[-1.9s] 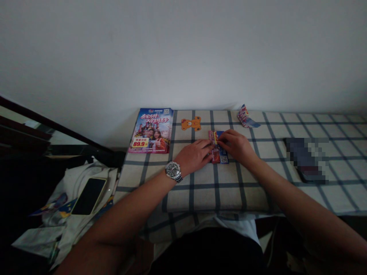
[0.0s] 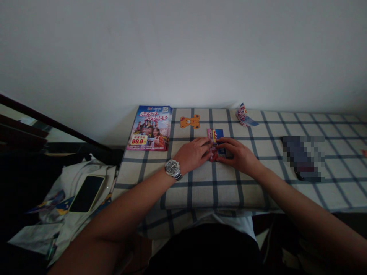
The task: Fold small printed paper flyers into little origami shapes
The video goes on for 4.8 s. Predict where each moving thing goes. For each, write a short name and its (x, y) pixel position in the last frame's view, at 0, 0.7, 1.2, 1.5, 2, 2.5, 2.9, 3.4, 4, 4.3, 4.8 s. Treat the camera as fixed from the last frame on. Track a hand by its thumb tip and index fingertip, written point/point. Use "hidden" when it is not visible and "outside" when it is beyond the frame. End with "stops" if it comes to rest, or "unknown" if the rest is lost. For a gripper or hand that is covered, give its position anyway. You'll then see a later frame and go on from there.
partly folded blue and red paper flyer: (216, 145) (216, 145) (216, 145) (216, 145) (216, 145) (215, 146) (212, 147) (208, 146) (217, 145) (213, 140) (210, 145)
left hand: (212, 154)/(213, 145) (211, 154)/(213, 145) (211, 155)/(213, 145) (211, 155)/(213, 145) (211, 155)/(213, 146) (211, 154)/(212, 145) (205, 150)/(211, 143) (205, 150)/(207, 140) (210, 159)/(212, 150) (211, 159)/(215, 148) (201, 145)/(205, 137)
right hand: (218, 159)/(216, 149) (221, 162)/(215, 154) (224, 168)/(217, 161) (225, 170)/(217, 163) (227, 169)/(218, 165) (225, 160)/(218, 154) (221, 147)/(216, 142) (217, 147)/(213, 144) (219, 145)/(213, 138) (220, 144)/(215, 136) (219, 147)/(214, 141)

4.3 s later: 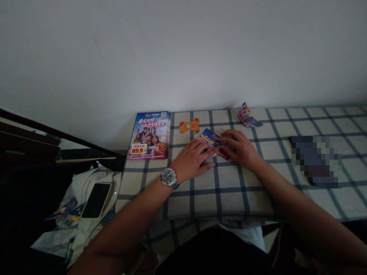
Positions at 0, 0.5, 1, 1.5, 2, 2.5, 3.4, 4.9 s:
partly folded blue and red paper flyer: (214, 144) (212, 149) (212, 149) (211, 149) (212, 149) (213, 150) (214, 143) (214, 151)
left hand: (214, 164)/(217, 152) (202, 150)/(206, 142) (201, 152)/(203, 141) (201, 152)/(202, 142) (201, 152)/(202, 139) (201, 151)/(201, 141) (204, 148)/(201, 133) (211, 152)/(209, 147)
right hand: (223, 148)/(217, 140) (222, 151)/(216, 145) (223, 151)/(222, 146) (224, 151)/(221, 138) (223, 151)/(223, 140) (224, 149)/(224, 136) (227, 143)/(226, 142) (223, 149)/(222, 148)

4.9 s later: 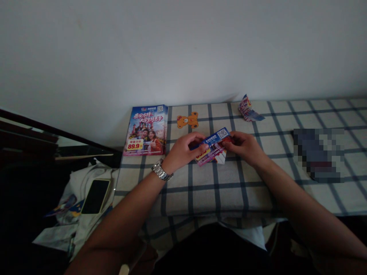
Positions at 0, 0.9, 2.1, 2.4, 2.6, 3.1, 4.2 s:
partly folded blue and red paper flyer: (213, 147) (212, 150) (214, 138) (208, 131) (210, 137) (211, 145) (212, 143)
left hand: (209, 147)/(208, 142) (208, 151)/(206, 148) (217, 155)/(214, 132) (205, 137)/(202, 130) (203, 137)/(202, 130) (206, 144)/(205, 129) (206, 155)/(212, 146)
right hand: (222, 144)/(221, 143) (224, 142)/(220, 147) (230, 143)/(217, 138) (227, 145)/(218, 140) (227, 138)/(226, 133) (221, 141)/(224, 135) (227, 140)/(222, 136)

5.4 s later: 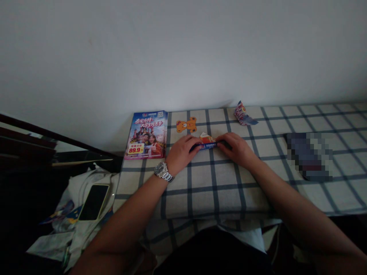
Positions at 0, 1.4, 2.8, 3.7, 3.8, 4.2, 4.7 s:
partly folded blue and red paper flyer: (206, 142) (206, 145) (206, 145) (212, 151) stops
left hand: (200, 147)/(203, 144) (199, 155)/(205, 151) (200, 152)/(206, 148) (208, 162)/(213, 157) (208, 163)/(212, 157) (208, 162)/(212, 157) (207, 161)/(208, 154)
right hand: (219, 145)/(216, 143) (216, 155)/(208, 149) (216, 154)/(206, 148) (217, 153)/(210, 148) (218, 153)/(210, 148) (218, 155)/(213, 151) (218, 156)/(212, 152)

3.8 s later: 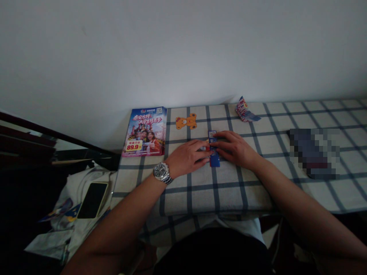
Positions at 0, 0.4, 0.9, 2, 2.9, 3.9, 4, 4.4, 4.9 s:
left hand: (209, 160)/(213, 154) (209, 159)/(212, 155) (207, 158)/(209, 151) (206, 159)/(208, 152) (207, 158)/(210, 148) (205, 155)/(210, 148) (205, 156)/(210, 148) (207, 155)/(211, 148) (211, 152)/(210, 144)

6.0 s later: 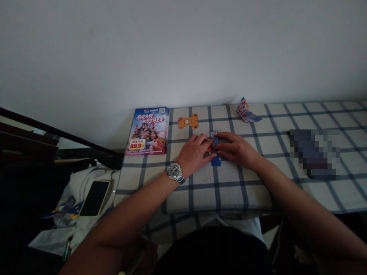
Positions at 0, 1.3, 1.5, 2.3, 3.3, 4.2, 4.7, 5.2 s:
right hand: (219, 153)/(214, 149) (219, 141)/(218, 140) (219, 141)/(218, 141) (219, 132)/(219, 135) (220, 138)/(219, 139) (221, 147)/(217, 144) (222, 157)/(218, 148) (221, 164)/(218, 151)

